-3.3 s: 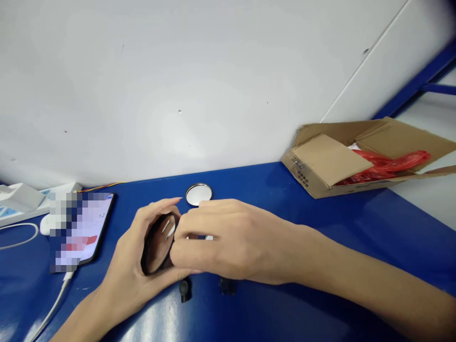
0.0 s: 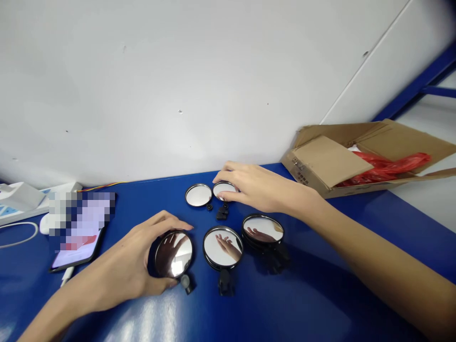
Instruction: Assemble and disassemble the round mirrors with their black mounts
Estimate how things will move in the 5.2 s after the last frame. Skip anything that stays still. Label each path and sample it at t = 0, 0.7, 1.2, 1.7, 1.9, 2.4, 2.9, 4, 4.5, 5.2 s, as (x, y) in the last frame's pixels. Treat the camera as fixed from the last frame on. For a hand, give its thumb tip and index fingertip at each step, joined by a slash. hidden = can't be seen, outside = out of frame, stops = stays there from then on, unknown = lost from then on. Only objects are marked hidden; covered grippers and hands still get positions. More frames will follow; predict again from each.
round black-rimmed mirror: (174, 255) (169, 233) (167, 263) (157, 247) (158, 245) (161, 242) (167, 235) (256, 181) (256, 189) (255, 190)
black plastic mirror mount: (187, 283) (191, 236) (190, 235) (188, 234) hidden hidden hidden hidden hidden hidden
left hand: (167, 272)/(190, 230) (188, 242)/(182, 205) (177, 265)/(186, 259) (171, 252)/(174, 242) (175, 248)/(176, 236) (178, 247)/(180, 224) (181, 241)/(180, 211) (174, 222)/(164, 199) (177, 221)/(168, 200) (177, 223)/(169, 201)
right hand: (218, 192)/(216, 187) (178, 252)/(195, 232) (179, 278)/(194, 275) (180, 248)/(182, 252) (190, 247)/(186, 250) (175, 250)/(181, 235) (186, 248)/(190, 235) (258, 185)/(270, 193) (257, 203)/(272, 211) (258, 188)/(272, 198)

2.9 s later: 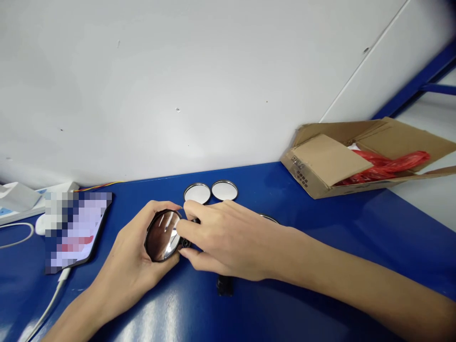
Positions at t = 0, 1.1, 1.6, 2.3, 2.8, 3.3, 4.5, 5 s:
round black-rimmed mirror: (163, 236) (255, 182) (256, 189) (254, 190) (252, 190) (248, 189) (246, 192) (246, 192)
open cardboard box with red plastic inside: (367, 158) (367, 158) (367, 158) (367, 158) (367, 158) (367, 158) (367, 158) (380, 181)
left hand: (178, 242)/(177, 211) (171, 222)/(161, 199) (174, 221)/(165, 200) (175, 223)/(166, 201) (175, 223)/(166, 201) (176, 224)/(167, 202) (175, 227)/(167, 204) (173, 230)/(168, 206)
right hand: (183, 249)/(187, 235) (256, 184)/(268, 192) (256, 202)/(270, 210) (257, 187)/(271, 197) (252, 186)/(267, 195) (247, 185)/(262, 193) (266, 174)/(278, 194) (334, 197)/(325, 198)

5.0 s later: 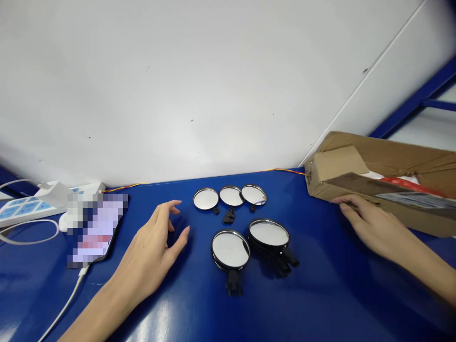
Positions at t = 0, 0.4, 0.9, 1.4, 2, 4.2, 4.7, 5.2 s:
round black-rimmed mirror: (230, 249) (230, 249) (230, 249) (230, 249) (230, 249) (224, 261) (222, 258) (211, 240)
black plastic mirror mount: (233, 280) (233, 280) (233, 280) (233, 280) (233, 280) (227, 298) (225, 296) (216, 274)
left hand: (186, 226)/(182, 205) (185, 227)/(182, 205) (185, 228)/(182, 206) (190, 231)/(188, 210) (189, 231)/(189, 213) (234, 319)/(220, 235) (236, 313)/(218, 232) (228, 283)/(201, 219)
right hand: (344, 203)/(336, 206) (342, 198)/(340, 215) (256, 182)/(256, 193) (249, 201)/(250, 197) (246, 207)/(243, 209) unknown

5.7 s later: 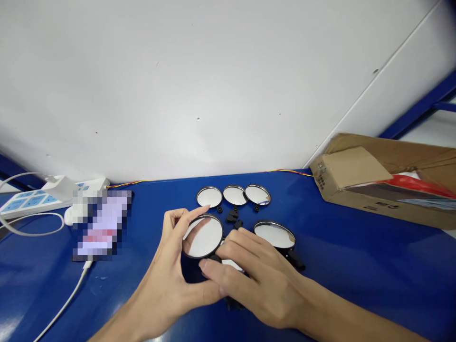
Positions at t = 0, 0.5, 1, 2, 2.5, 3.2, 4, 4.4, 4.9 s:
round black-rimmed mirror: (202, 237) (203, 264) (202, 285) (196, 245) (203, 251) (227, 225) (259, 192) stops
round black-rimmed mirror: (230, 263) (230, 263) (230, 263) (230, 263) (230, 263) (230, 263) (229, 255) (229, 255) (225, 251)
black plastic mirror mount: (214, 260) hidden hidden (246, 219) stops
black plastic mirror mount: (233, 303) (233, 303) (233, 303) (233, 303) (233, 303) (233, 303) (237, 292) (237, 294) (238, 289)
left hand: (222, 273)/(207, 208) (207, 256)/(226, 236) (210, 266)/(229, 267) (200, 249)/(213, 223) (205, 253)/(217, 226) (215, 250)/(208, 212) (229, 291)/(228, 232) (218, 282)/(224, 232) (219, 276)/(214, 224)
right hand: (220, 272)/(205, 270) (218, 291)/(216, 282) (229, 333)/(232, 327) (250, 202)/(247, 216) (234, 272)/(222, 259) (251, 230)/(247, 227) (264, 202)/(265, 205) (264, 205)/(265, 208) (254, 216)/(253, 220)

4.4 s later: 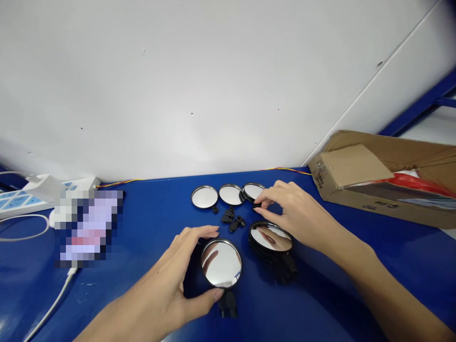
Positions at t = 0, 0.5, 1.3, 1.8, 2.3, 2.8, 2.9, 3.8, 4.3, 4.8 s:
round black-rimmed mirror: (221, 264) (216, 260) (198, 258) (204, 288) (186, 249) (189, 250) (189, 249) (204, 263) (239, 189) (238, 191)
black plastic mirror mount: (230, 301) (232, 296) (231, 304) (230, 310) (250, 211) (237, 217) stops
left hand: (211, 288)/(217, 235) (212, 282)/(208, 226) (213, 266)/(216, 222) (206, 305)/(239, 275) (201, 255)/(213, 228) (201, 254)/(208, 222) (201, 253)/(207, 222) (221, 272)/(210, 222) (210, 247)/(199, 210) (205, 241)/(195, 211)
right hand: (260, 205)/(261, 208) (250, 218)/(249, 223) (228, 268)/(220, 269) (227, 326)/(236, 322) (247, 218)/(241, 211) (242, 220)/(236, 221) (243, 218)/(238, 221) (234, 282)/(226, 284) (263, 195)/(260, 197) (251, 203)/(250, 203)

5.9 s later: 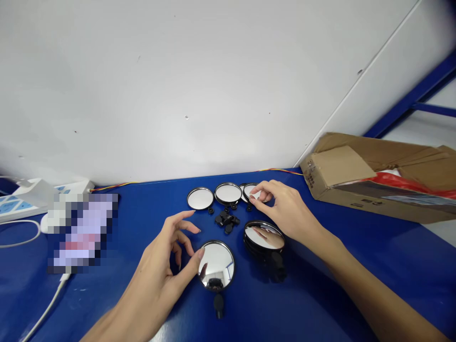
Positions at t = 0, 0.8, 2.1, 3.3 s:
round black-rimmed mirror: (253, 193) (254, 194) (268, 196) (255, 192)
right hand: (253, 199)/(251, 197) (243, 203)/(243, 184) (260, 204)/(254, 186) (249, 192)/(245, 185)

